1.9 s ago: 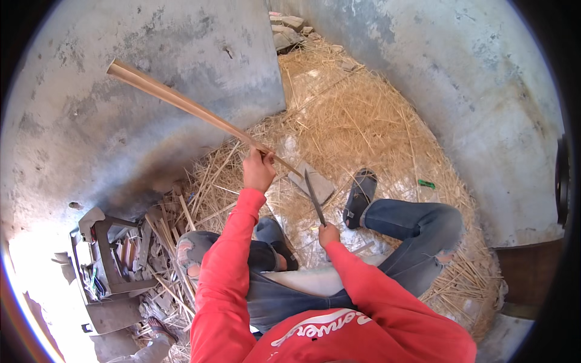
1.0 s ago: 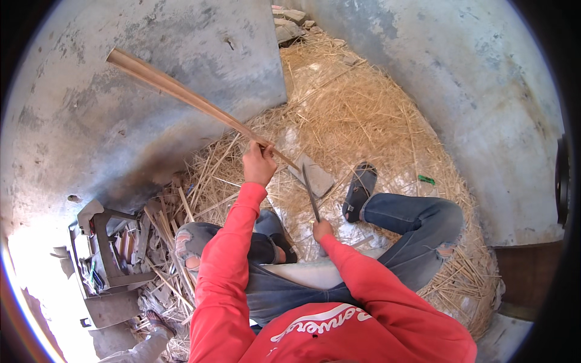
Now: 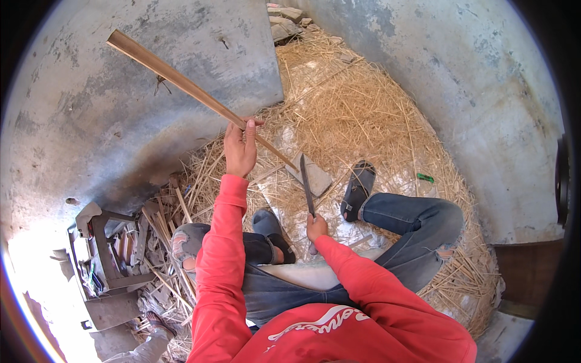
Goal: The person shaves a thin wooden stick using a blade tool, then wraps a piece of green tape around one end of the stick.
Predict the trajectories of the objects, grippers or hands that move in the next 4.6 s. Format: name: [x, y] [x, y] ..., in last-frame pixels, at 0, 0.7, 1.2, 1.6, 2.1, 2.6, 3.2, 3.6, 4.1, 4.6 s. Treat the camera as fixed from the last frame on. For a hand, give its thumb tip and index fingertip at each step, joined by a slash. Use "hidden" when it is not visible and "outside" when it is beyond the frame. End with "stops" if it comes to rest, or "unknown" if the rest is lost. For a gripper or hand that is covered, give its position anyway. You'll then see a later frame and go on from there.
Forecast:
long thin bamboo stick: [218, 107] [232, 97] [252, 89] [231, 92] [235, 90] [235, 91] [235, 99] [244, 93] [254, 92] [232, 98]
long dark machete blade: [307, 189] [310, 189] [330, 160] [335, 151] [341, 154] [343, 144] [347, 151] [335, 142] [348, 139] [341, 145]
left hand: [250, 121]/[253, 119] [256, 120]/[262, 122] [270, 102]/[272, 107] [249, 102]/[254, 108] [254, 101]/[257, 108] [255, 103]/[258, 110] [256, 113]/[263, 120] [262, 110]/[269, 121] [257, 111]/[273, 118] [239, 118]/[256, 122]
right hand: [309, 214]/[311, 218] [310, 215]/[315, 216] [320, 198]/[322, 196] [322, 192]/[322, 193] [322, 192]/[322, 195] [321, 184]/[321, 181] [321, 190]/[328, 186] [318, 192]/[322, 189] [324, 191]/[328, 188] [320, 198]/[324, 192]

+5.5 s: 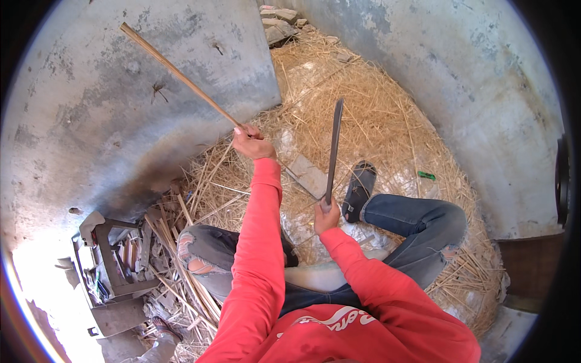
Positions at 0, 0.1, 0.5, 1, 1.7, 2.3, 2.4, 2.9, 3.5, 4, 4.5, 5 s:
long thin bamboo stick: [221, 112] [228, 106] [216, 123] [210, 133] [208, 132] [226, 112] [231, 108] [234, 109] [230, 116] [220, 121] [218, 134] [215, 132]
long dark machete blade: [333, 157] [325, 175] [331, 145] [333, 149] [327, 164] [319, 189] [315, 198] [319, 193] [317, 181] [314, 198] stops
left hand: [230, 128]/[248, 130] [236, 124]/[254, 127] [232, 143]/[252, 148] [230, 146]/[250, 151] [232, 147]/[252, 152] [252, 138]/[268, 146] [254, 136]/[272, 144] [254, 136]/[270, 146] [252, 139]/[268, 150] [242, 145]/[260, 150] [263, 148]/[273, 148] [256, 146]/[266, 139]
right hand: [316, 205]/[320, 202] [316, 220]/[320, 217] [319, 199]/[325, 191] [320, 202]/[325, 197] [317, 216]/[320, 212] [317, 225]/[322, 217] [317, 232]/[321, 229] [321, 228]/[324, 226] [316, 223]/[319, 217] [314, 232]/[316, 232] stops

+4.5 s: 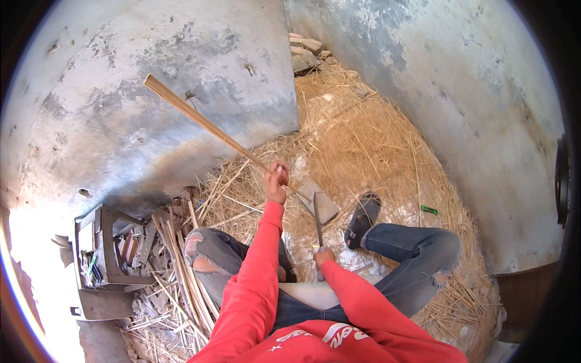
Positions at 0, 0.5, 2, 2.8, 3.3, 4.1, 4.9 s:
long thin bamboo stick: [240, 149] [236, 147] [230, 141] [240, 169] [252, 147] [269, 117] [276, 106]
long dark machete blade: [318, 222] [319, 223] [327, 212] [356, 200] [338, 187] [317, 175] [363, 133]
left hand: [278, 167]/[287, 169] [272, 165]/[282, 160] [218, 142]/[221, 145] [194, 144]/[142, 160] [212, 121]/[253, 118] [254, 93]/[269, 112] [264, 85]/[280, 106]
right hand: [315, 255]/[317, 256] [315, 254]/[318, 253] [312, 244]/[314, 245] [330, 227]/[333, 229] [321, 225]/[325, 226] [322, 219]/[323, 225] [363, 184]/[349, 195]

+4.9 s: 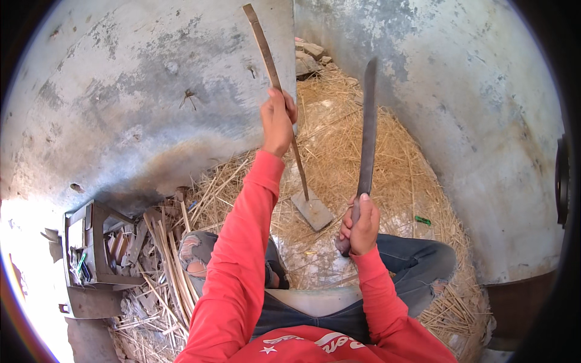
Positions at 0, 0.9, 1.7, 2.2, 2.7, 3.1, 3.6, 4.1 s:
long thin bamboo stick: [283, 111] [272, 113] [260, 116] [266, 116] [271, 115] [270, 114] [260, 118] [258, 122]
long dark machete blade: [368, 143] [310, 199] [395, 133] [390, 129] [408, 134] [346, 168] [358, 158] [347, 166]
left hand: [272, 88]/[286, 111] [268, 113]/[279, 131] [261, 118]/[274, 133] [267, 118]/[278, 133] [271, 116]/[284, 131] [269, 116]/[282, 133] [263, 118]/[275, 135] [262, 116]/[272, 132]
right hand: [365, 195]/[350, 205] [325, 226]/[319, 242] [387, 187]/[360, 199] [380, 186]/[355, 201] [390, 189]/[367, 200] [355, 211]/[342, 228] [365, 199]/[349, 218] [353, 212]/[339, 229]

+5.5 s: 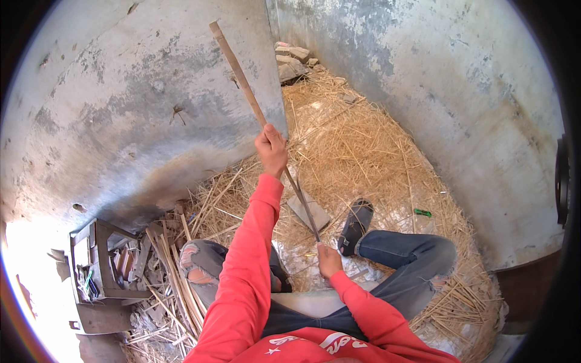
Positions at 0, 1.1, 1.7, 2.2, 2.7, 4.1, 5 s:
long thin bamboo stick: [264, 123] [258, 125] [249, 128] [258, 123] [255, 125] [255, 126] [249, 125]
long dark machete blade: [309, 214] [310, 210] [309, 216] [325, 222] [306, 213] [327, 181] [302, 204]
left hand: [270, 126]/[275, 145] [263, 125]/[270, 142] [255, 130]/[266, 146] [264, 120]/[270, 138] [259, 128]/[267, 148] [260, 132]/[270, 150] [254, 128]/[263, 145]
right hand: [320, 243]/[320, 252] [328, 238]/[324, 255] [320, 238]/[319, 255] [325, 243]/[323, 253] [317, 235]/[311, 247] [328, 231]/[322, 237] [314, 234]/[313, 248]

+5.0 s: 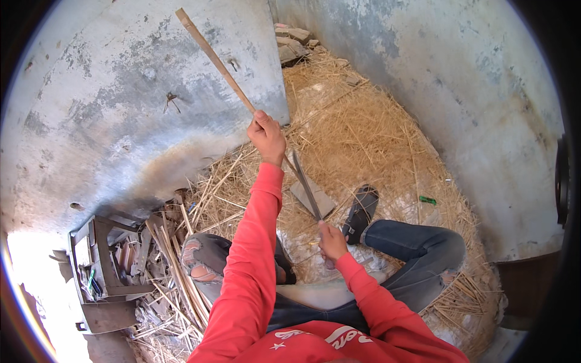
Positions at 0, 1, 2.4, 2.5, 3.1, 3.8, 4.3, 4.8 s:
long thin bamboo stick: [251, 108] [247, 121] [248, 115] [239, 124] [256, 113] [249, 116] [242, 120] [239, 127]
long dark machete blade: [309, 191] [321, 205] [317, 204] [317, 194] [317, 206] [325, 175] [325, 178] [322, 203]
left hand: [257, 112]/[267, 129] [251, 120]/[264, 138] [262, 124]/[271, 141] [260, 132]/[269, 147] [270, 122]/[276, 137] [261, 118]/[268, 131] [252, 119]/[262, 131] [242, 127]/[259, 132]
right hand: [322, 223]/[320, 237] [328, 229]/[330, 236] [329, 218]/[326, 233] [325, 215]/[323, 229] [326, 229]/[326, 240] [328, 214]/[326, 224] [327, 218]/[323, 227] [329, 225]/[326, 241]

